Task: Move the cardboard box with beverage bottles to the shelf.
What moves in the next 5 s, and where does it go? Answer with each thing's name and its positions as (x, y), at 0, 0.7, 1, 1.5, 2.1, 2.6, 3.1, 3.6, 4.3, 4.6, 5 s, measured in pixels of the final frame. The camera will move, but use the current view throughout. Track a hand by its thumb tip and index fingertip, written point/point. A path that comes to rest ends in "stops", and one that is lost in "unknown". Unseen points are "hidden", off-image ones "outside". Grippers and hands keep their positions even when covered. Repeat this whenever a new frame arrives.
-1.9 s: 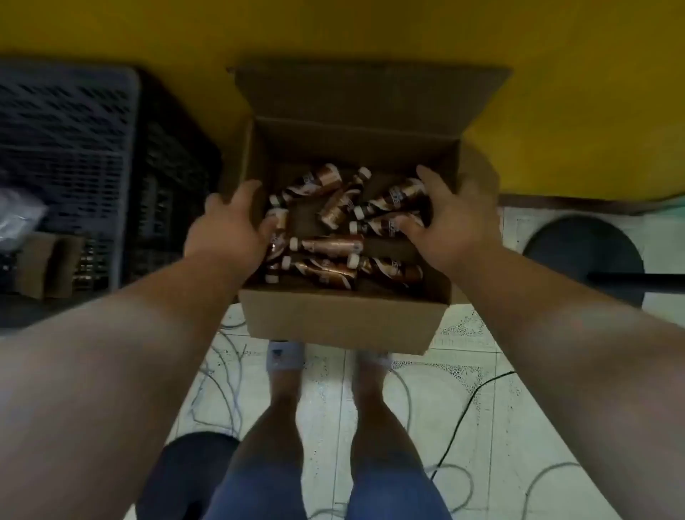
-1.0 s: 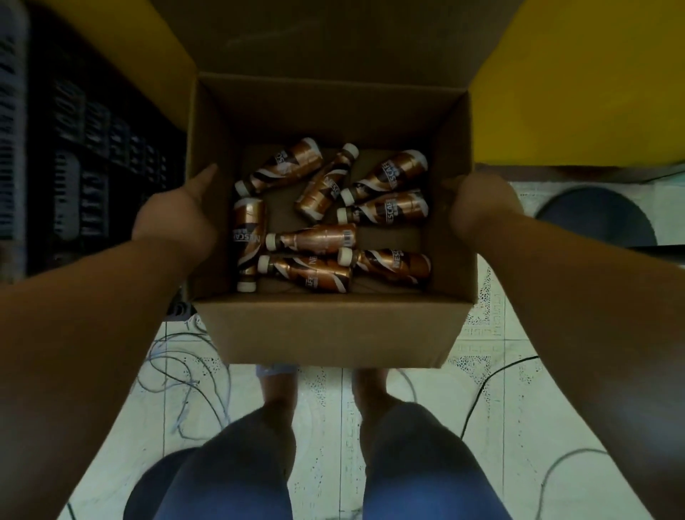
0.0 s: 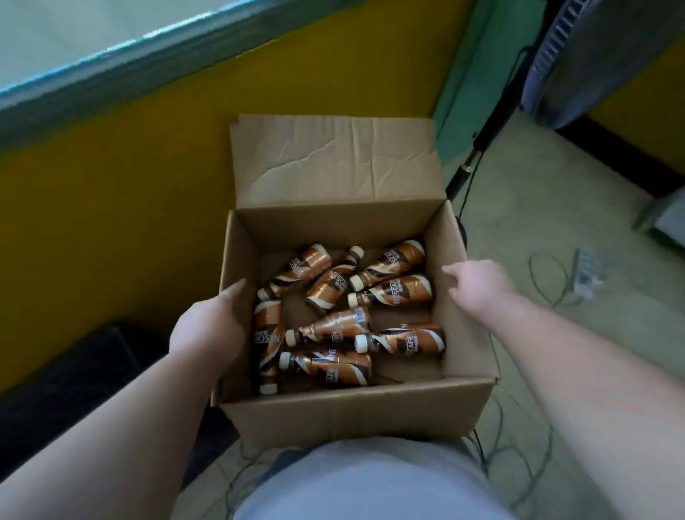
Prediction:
open cardboard box: (348, 300) outside outside outside outside outside outside hidden hidden hidden outside
left hand: (221, 326)/(238, 273) (619, 297)/(661, 276) outside outside outside outside outside unknown
right hand: (455, 285)/(441, 266) outside outside outside outside outside unknown

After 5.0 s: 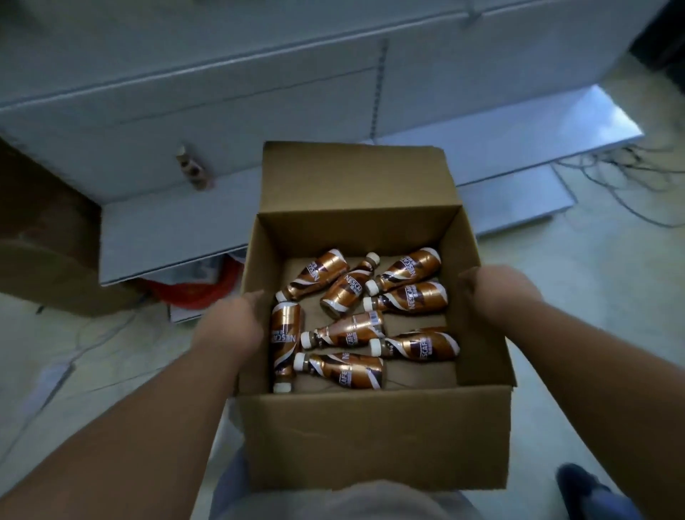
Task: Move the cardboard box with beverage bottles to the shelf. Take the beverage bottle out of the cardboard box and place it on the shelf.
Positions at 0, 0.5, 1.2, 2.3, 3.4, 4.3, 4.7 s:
open cardboard box: (369, 306) (427, 296) (369, 357) stops
brown Nescafe bottle: (342, 370) (342, 370) (342, 370) (335, 362) (199, 231) (193, 191) (190, 177)
brown Nescafe bottle: (418, 345) (418, 345) (418, 345) (349, 359) (234, 248) (209, 195) (209, 177)
left hand: (250, 318)/(261, 284) (353, 240)/(372, 233) (338, 311)/(351, 309) (331, 353)/(339, 352) (200, 187)/(204, 193) (210, 173)/(200, 163) (209, 163)/(202, 155)
right hand: (467, 282)/(461, 280) (496, 351)/(500, 339) (393, 401)/(403, 395) (350, 380)/(360, 376) (236, 225)/(246, 230) (222, 185)/(229, 173) (222, 162)/(227, 154)

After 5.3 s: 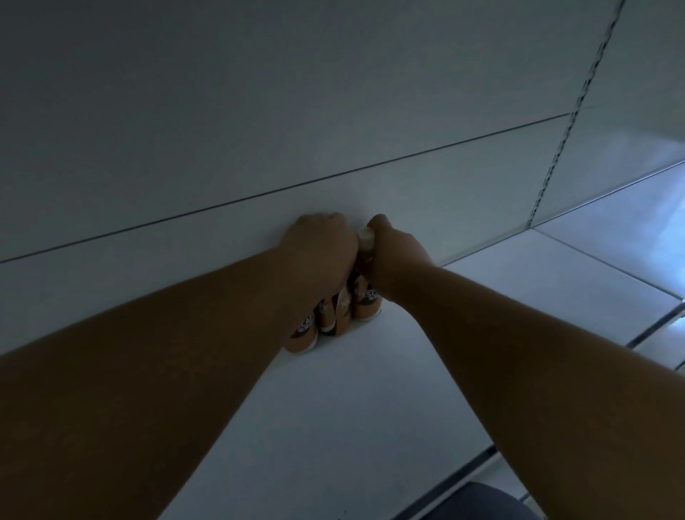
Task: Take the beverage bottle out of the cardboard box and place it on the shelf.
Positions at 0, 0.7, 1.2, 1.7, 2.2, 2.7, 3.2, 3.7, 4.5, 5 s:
brown Nescafe bottle: (366, 284) (379, 300) stops
brown Nescafe bottle: outside outside outside outside outside outside outside outside (425, 315) (419, 272)
brown Nescafe bottle: outside outside outside outside outside outside outside outside (477, 278) (432, 260)
left hand: (343, 259)/(339, 245) outside/(659, 399) outside outside outside outside outside (622, 511)/outside (435, 286)/(421, 268) (425, 239)/(423, 235)
right hand: (362, 257)/(369, 236) outside outside outside outside outside outside outside (458, 242)/(478, 252) (432, 236)/(440, 220)

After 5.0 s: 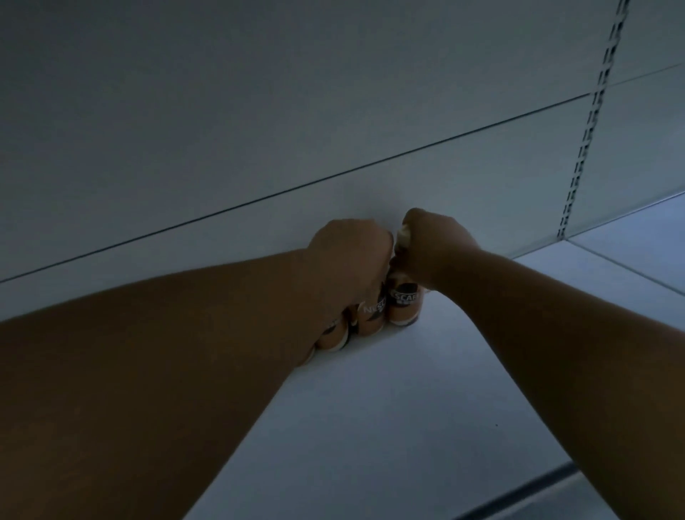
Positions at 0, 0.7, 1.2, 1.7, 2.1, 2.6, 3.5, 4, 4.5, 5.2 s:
brown Nescafe bottle: (370, 300) (353, 308) stops
brown Nescafe bottle: outside outside outside outside outside outside outside outside (409, 374) (433, 287)
brown Nescafe bottle: outside outside outside outside outside outside outside hidden (493, 483) (476, 259)
left hand: (379, 262)/(377, 257) (360, 265)/(355, 242) outside outside outside outside outside unknown
right hand: (395, 257)/(405, 238) (393, 248)/(401, 196) unknown

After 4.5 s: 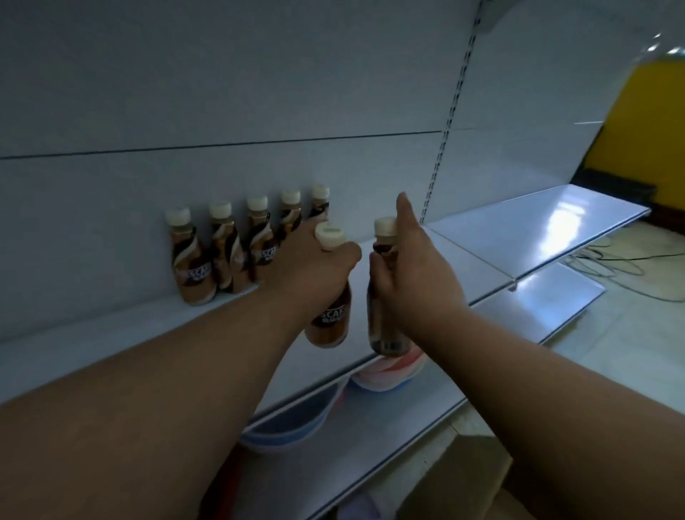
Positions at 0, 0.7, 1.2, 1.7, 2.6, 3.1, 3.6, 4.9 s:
brown Nescafe bottle: (330, 289) (346, 237) (344, 234) (341, 213) stops
brown Nescafe bottle: (389, 292) (378, 215) (371, 217) (377, 219) stops
left hand: (352, 245)/(345, 250) (363, 200)/(359, 188) (357, 191)/(355, 182) (370, 210)/(368, 204) outside outside outside outside
right hand: (374, 253)/(403, 192) (370, 198)/(372, 174) (363, 198)/(369, 175) (392, 193)/(396, 167) outside/(660, 491) outside outside outside

